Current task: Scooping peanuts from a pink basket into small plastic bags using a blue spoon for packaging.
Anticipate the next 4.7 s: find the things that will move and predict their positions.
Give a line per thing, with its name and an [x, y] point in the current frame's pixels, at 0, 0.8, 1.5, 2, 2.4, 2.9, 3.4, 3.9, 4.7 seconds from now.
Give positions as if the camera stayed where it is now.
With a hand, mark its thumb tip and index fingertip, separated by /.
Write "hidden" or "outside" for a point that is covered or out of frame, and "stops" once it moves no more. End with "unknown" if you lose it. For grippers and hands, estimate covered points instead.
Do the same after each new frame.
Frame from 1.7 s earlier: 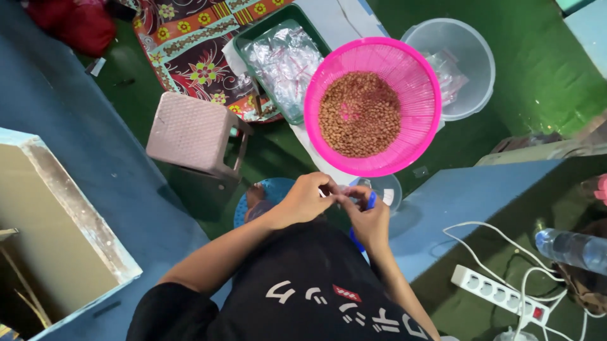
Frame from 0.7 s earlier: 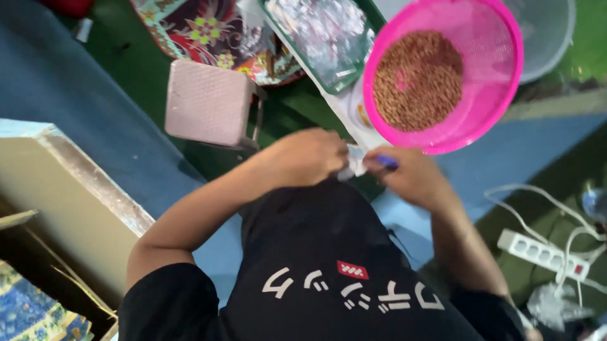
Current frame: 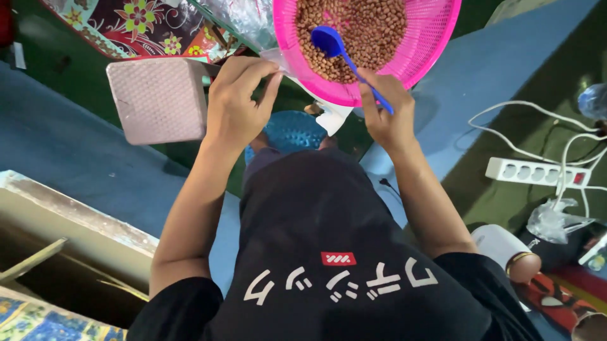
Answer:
blue plastic spoon: [351, 65] [375, 61] [382, 62] [403, 56] [395, 61] [488, 119] [421, 123] [400, 131] [521, 22]
small clear plastic bag: [278, 63] [307, 47] [301, 49] [324, 43] [327, 44] [372, 51] [386, 123] [356, 121] hidden
left hand: [278, 72]/[277, 69] [304, 56]/[302, 55] [296, 56]/[294, 53] [320, 50]/[314, 43] [324, 53]/[317, 33] [360, 63]/[361, 57] [377, 122]/[382, 120] [353, 117]/[356, 117] [308, 120]/[310, 109]
right hand: [365, 83]/[361, 71] [387, 82]/[386, 68] [405, 79]/[395, 67] [424, 86]/[419, 68] [403, 96]/[404, 79] [550, 144]/[489, 125] [390, 125]/[390, 118] [361, 120]/[360, 118] [507, 8]/outside

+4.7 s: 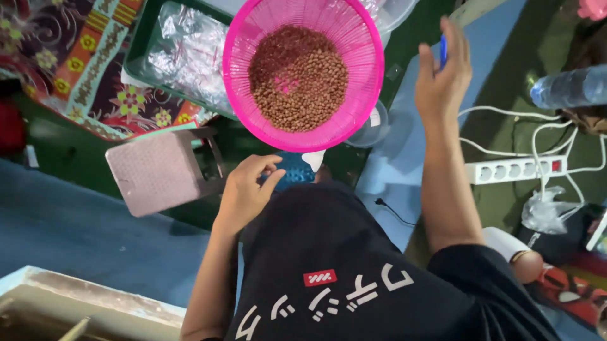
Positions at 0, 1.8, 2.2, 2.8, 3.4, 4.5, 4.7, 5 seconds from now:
blue plastic spoon: [443, 52] hidden hidden [314, 204] [303, 170] [293, 174] [293, 179] [295, 182]
small clear plastic bag: hidden hidden hidden [192, 164] [287, 172] [273, 186] [268, 194] [264, 181]
left hand: [281, 172]/[281, 162] [178, 64]/[180, 60] [181, 81]/[178, 79] [200, 162]/[198, 162] [289, 168]/[282, 168] [272, 180]/[274, 175] [266, 184]/[264, 185] [260, 184]/[258, 184]

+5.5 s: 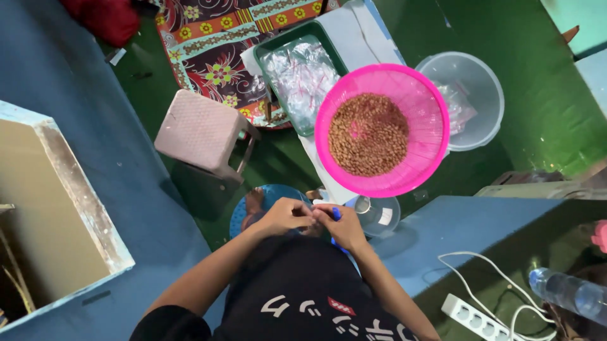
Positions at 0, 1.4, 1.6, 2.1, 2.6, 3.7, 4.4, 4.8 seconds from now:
blue plastic spoon: [337, 227] [298, 192] [300, 189] [321, 189] [385, 153] [390, 172] [406, 171] [399, 205]
small clear plastic bag: [312, 216] [264, 183] [265, 184] [291, 192] [312, 129] [342, 134] [345, 137] [356, 143]
left hand: [314, 221]/[311, 219] [259, 179]/[262, 175] [257, 186]/[262, 181] [279, 198]/[278, 195] [306, 133]/[304, 130] [337, 136]/[340, 129] [341, 139]/[343, 133] [355, 142]/[353, 142]
right hand: [313, 214]/[313, 208] [268, 174]/[270, 177] [271, 176]/[275, 177] [304, 181]/[305, 178] [388, 169]/[389, 162] [396, 192]/[396, 182] [397, 210]/[402, 194] [387, 189]/[391, 183]

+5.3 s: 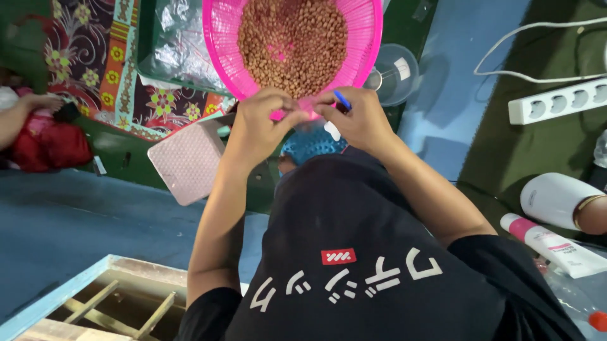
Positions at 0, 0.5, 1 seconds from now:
blue plastic spoon: [344, 101] [382, 120] [367, 123]
small clear plastic bag: [306, 114] [335, 131] [337, 136]
left hand: [306, 112]/[292, 115] [333, 134]/[327, 115] [335, 135]/[334, 133]
right hand: [316, 109]/[316, 99] [343, 129]/[339, 122] [339, 132]/[338, 132]

